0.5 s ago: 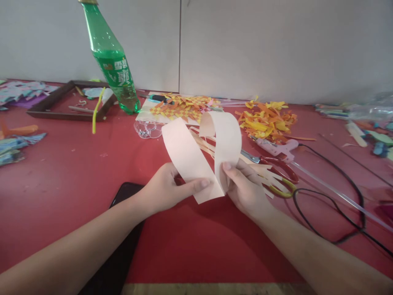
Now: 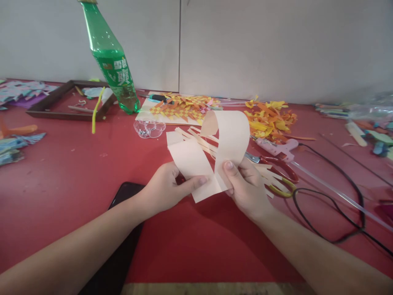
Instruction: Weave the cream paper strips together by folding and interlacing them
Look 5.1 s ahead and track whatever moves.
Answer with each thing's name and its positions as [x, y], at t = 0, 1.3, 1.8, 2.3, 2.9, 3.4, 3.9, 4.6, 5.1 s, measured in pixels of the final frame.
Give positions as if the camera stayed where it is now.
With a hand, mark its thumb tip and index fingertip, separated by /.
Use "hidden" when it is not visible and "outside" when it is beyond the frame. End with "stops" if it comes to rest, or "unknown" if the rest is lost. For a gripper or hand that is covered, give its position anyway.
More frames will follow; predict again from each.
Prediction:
wide cream paper strip: [187, 160] [166, 145] [120, 133] [135, 129] [126, 133] [142, 137] [153, 155] [192, 174] [228, 155]
wide cream paper strip: [233, 131] [201, 181] [203, 197] [204, 213] stops
thin cream paper strip: hidden hidden hidden [196, 180] [201, 164] [228, 165] [219, 161] hidden hidden
left hand: [207, 179]/[206, 182] [178, 144]/[182, 145] [160, 135]/[156, 134] [158, 136]/[158, 140] [144, 145]/[148, 159] [174, 150]/[175, 152] [189, 170]/[190, 171] [170, 141]/[175, 135] [185, 154]/[185, 153]
right hand: [226, 162]/[224, 170] [210, 192]/[215, 205] unknown

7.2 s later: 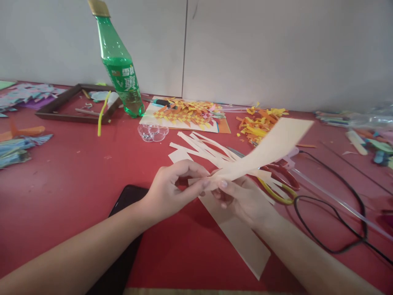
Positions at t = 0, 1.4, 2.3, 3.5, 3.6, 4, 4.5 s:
wide cream paper strip: [258, 157] [271, 161] [273, 155] [270, 152] stops
left hand: [208, 183]/[206, 179] [213, 165]/[205, 163] [211, 165]/[203, 167] [211, 165]/[201, 170] [211, 164]/[201, 169] [211, 168]/[201, 172] [207, 168]/[200, 167]
right hand: [216, 180]/[212, 186] [213, 165]/[208, 166] [215, 165]/[211, 169] [215, 164]/[213, 171] [215, 163]/[212, 170] [214, 165]/[212, 173] [215, 163]/[215, 172]

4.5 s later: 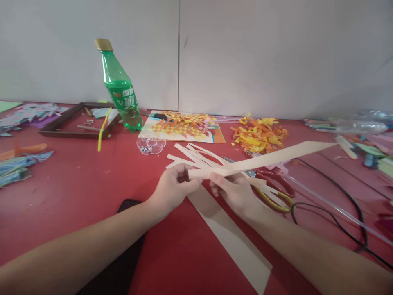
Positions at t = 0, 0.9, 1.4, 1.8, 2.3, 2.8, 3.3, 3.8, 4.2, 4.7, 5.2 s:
wide cream paper strip: [259, 161] [265, 161] [250, 150] [236, 146] [228, 149] [227, 156] [219, 160] [212, 163] [206, 171] [210, 172] [211, 176]
left hand: [203, 179]/[196, 178] [207, 180]/[199, 175] [207, 181]/[201, 172] [207, 181]/[204, 178] [209, 181]/[205, 187] [210, 182]/[202, 189] [210, 184]/[199, 193] [209, 184]/[198, 192] [207, 182]/[197, 190] [207, 188]/[192, 194] [209, 185]/[201, 193]
right hand: [210, 174]/[211, 183] [207, 180]/[205, 185] [210, 177]/[208, 182] [214, 172]/[216, 180] [211, 176]/[211, 186] [213, 175]/[211, 183] [209, 181]/[209, 189] [208, 182]/[212, 191] [208, 184]/[210, 190] [211, 178]/[212, 185] [209, 181]/[210, 189]

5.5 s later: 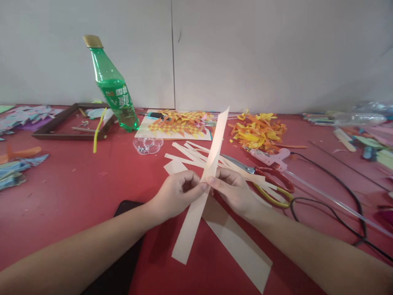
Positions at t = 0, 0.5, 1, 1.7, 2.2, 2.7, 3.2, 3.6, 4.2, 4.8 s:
wide cream paper strip: [207, 179] [206, 182] [203, 191] [200, 197] [200, 196] [196, 209] [190, 207] [189, 209] [192, 219] [192, 221]
left hand: [208, 184]/[199, 193] [210, 185]/[200, 192] [209, 188]/[197, 194] [211, 184]/[206, 190] [209, 183]/[208, 187] [207, 184]/[199, 190] [204, 178]/[198, 188] [206, 181]/[193, 191] [206, 182]/[198, 195] [207, 183]/[198, 195]
right hand: [208, 177]/[210, 187] [211, 170]/[215, 183] [215, 167]/[220, 180] [210, 175]/[211, 184] [209, 173]/[215, 184] [212, 169]/[216, 179] [206, 178]/[210, 186] [211, 173]/[216, 182] stops

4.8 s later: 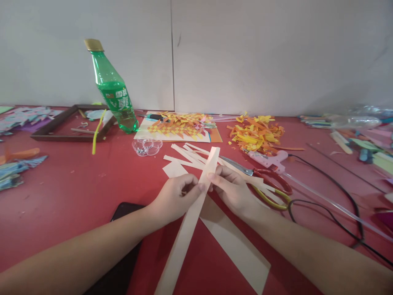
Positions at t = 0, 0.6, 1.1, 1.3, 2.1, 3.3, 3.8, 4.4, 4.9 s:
wide cream paper strip: [190, 223] [196, 227] [197, 231] [200, 233] [239, 232] [232, 239] [225, 244] [226, 246] [227, 231]
left hand: [205, 185]/[196, 197] [204, 191]/[189, 198] [202, 183]/[195, 195] [205, 187]/[196, 198] [207, 183]/[200, 188] [204, 183]/[198, 190] [204, 188]/[201, 194] [206, 188]/[202, 195] [187, 165]/[184, 172]
right hand: [209, 174]/[214, 183] [211, 172]/[214, 182] [205, 179]/[209, 186] [208, 176]/[211, 183] [216, 159]/[221, 173] [207, 176]/[209, 181] [204, 184]/[206, 188] [206, 186]/[210, 190] [207, 189]/[210, 191]

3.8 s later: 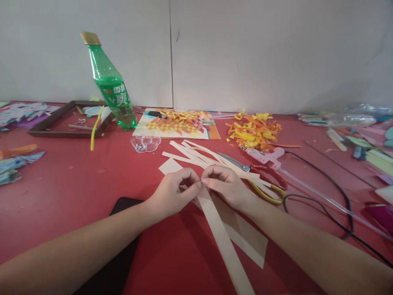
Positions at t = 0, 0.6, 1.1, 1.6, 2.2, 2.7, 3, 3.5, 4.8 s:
wide cream paper strip: [221, 236] [223, 238] [224, 223] [222, 220] [205, 193] [201, 188] [187, 169] [174, 162] [216, 222]
left hand: [202, 183]/[199, 189] [203, 183]/[200, 190] [185, 160]/[182, 167] [206, 183]/[201, 190] [187, 160]/[185, 161] [200, 172]/[197, 175] [183, 157]/[183, 160] [168, 150]/[163, 158] [209, 186]/[205, 194]
right hand: [202, 179]/[204, 183] [204, 181]/[207, 185] [205, 184]/[208, 186] [207, 184]/[209, 187] [207, 184]/[208, 185] [205, 183]/[208, 186] [206, 183]/[208, 184] [209, 185]/[214, 188] [208, 171]/[213, 184]

